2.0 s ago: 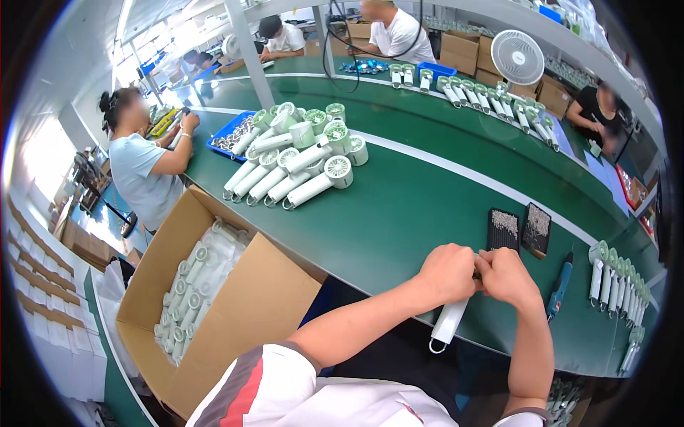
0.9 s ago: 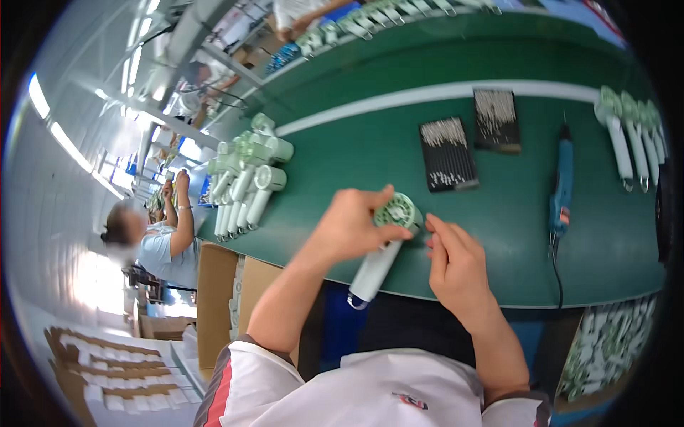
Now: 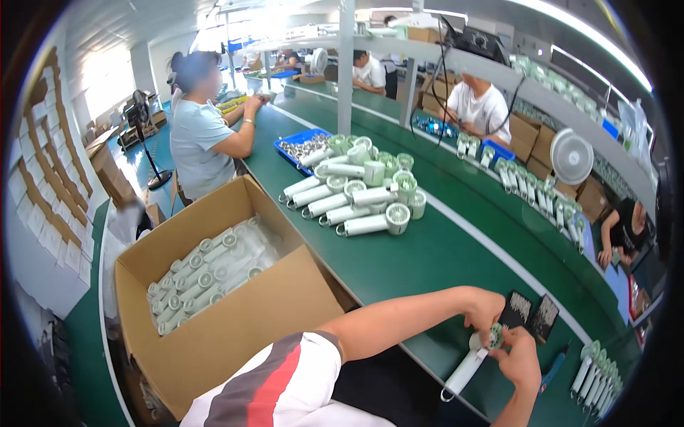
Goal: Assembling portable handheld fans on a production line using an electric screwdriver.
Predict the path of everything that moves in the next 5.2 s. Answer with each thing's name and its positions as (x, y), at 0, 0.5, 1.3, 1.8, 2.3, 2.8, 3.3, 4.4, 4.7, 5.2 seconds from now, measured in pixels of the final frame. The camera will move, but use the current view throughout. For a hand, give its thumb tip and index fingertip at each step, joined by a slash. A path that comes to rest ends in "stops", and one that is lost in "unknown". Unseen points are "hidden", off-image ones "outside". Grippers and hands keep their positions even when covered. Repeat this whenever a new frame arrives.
teal corded electric screwdriver: (555, 367) (555, 367) (555, 367) (555, 367) (555, 367) (555, 367) (555, 367) (584, 304) (563, 308) (558, 305)
left hand: (481, 344)/(479, 332) (468, 350)/(495, 339) (472, 357)/(494, 341) (472, 357)/(494, 340) (469, 357)/(495, 341) (469, 352)/(493, 341) (471, 357)/(494, 340) stops
right hand: (491, 356)/(501, 335) (491, 360)/(503, 345) (496, 364)/(504, 342) (496, 365)/(502, 341) (494, 365)/(502, 340) (518, 358)/(526, 334) (558, 379)/(558, 360) (600, 293)/(592, 283) (578, 291)/(568, 293) (568, 287)/(558, 289)

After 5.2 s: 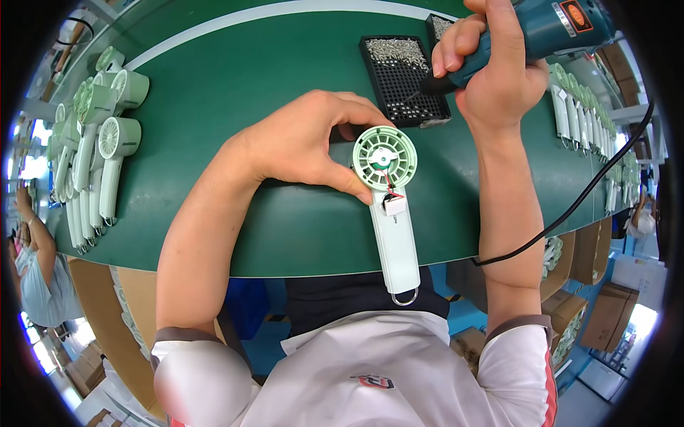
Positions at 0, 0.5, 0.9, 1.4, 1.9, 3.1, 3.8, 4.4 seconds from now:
white and mint handheld fan: (392, 210) (392, 211) (393, 211) (392, 210) (392, 210) (400, 213) (407, 213) (396, 214)
teal corded electric screwdriver: (518, 43) (509, 33) (481, 12) (500, 22) (570, 70) (497, 89) (473, 101) (550, 55)
left hand: (367, 200)/(391, 133) (368, 199)/(390, 134) (369, 200)/(390, 135) (369, 201)/(391, 136) (363, 199)/(390, 134) (374, 200)/(394, 149) (381, 202)/(398, 158) (370, 206)/(392, 137)
right hand: outside outside/(461, 3) outside/(426, 4) outside/(448, 5) (593, 30)/outside (414, 66)/(402, 79) (394, 95)/(393, 92) (518, 15)/(492, 11)

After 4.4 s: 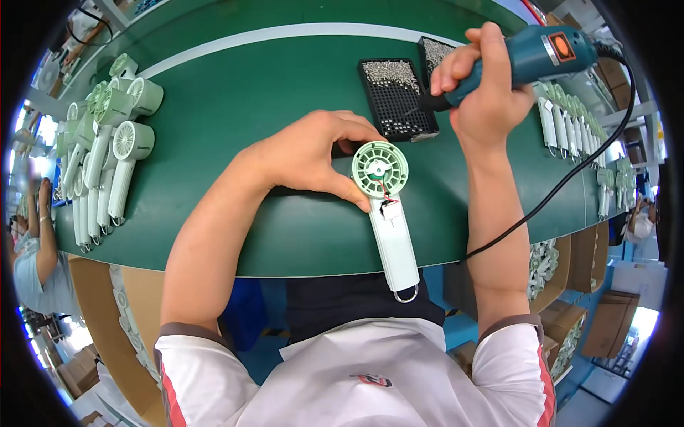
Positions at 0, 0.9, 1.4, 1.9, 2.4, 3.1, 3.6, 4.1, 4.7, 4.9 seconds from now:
teal corded electric screwdriver: (511, 64) (446, 38) (484, 47) (524, 84) (505, 77) (530, 87) (535, 114) stops
left hand: (365, 210)/(385, 149) (365, 208)/(386, 147) (366, 207)/(386, 147) (365, 205)/(384, 149) (365, 206)/(383, 147) (364, 202)/(390, 145) (365, 205)/(392, 144) (381, 155)/(390, 127) (379, 144)/(385, 132) (380, 144)/(386, 132)
right hand: (492, 32)/(470, 32) (402, 25)/(399, 34) (455, 14)/(436, 19) (543, 42)/(473, 20) (514, 43)/(449, 25) (564, 53)/(516, 32) (566, 84)/(532, 68) (590, 84)/(541, 53) (586, 84)/(538, 53) (583, 83)/(535, 52)

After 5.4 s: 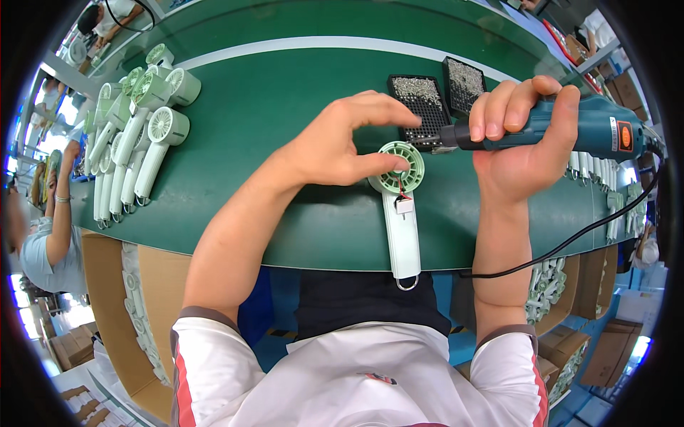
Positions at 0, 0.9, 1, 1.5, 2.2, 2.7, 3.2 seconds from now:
teal corded electric screwdriver: (545, 126) (511, 82) (504, 73) (463, 81) (431, 48) (524, 88) (502, 83)
left hand: (399, 165)/(413, 130) (384, 194)/(405, 143) (384, 191)/(404, 141) (390, 199)/(399, 158) (378, 198)/(391, 157) (378, 198)/(403, 146) (378, 199)/(402, 146)
right hand: (579, 100)/(535, 73) (490, 45)/(460, 40) (481, 39)/(452, 35) (421, 66)/(417, 68) (381, 56)/(384, 57) (506, 52)/(490, 56) (478, 47)/(463, 58)

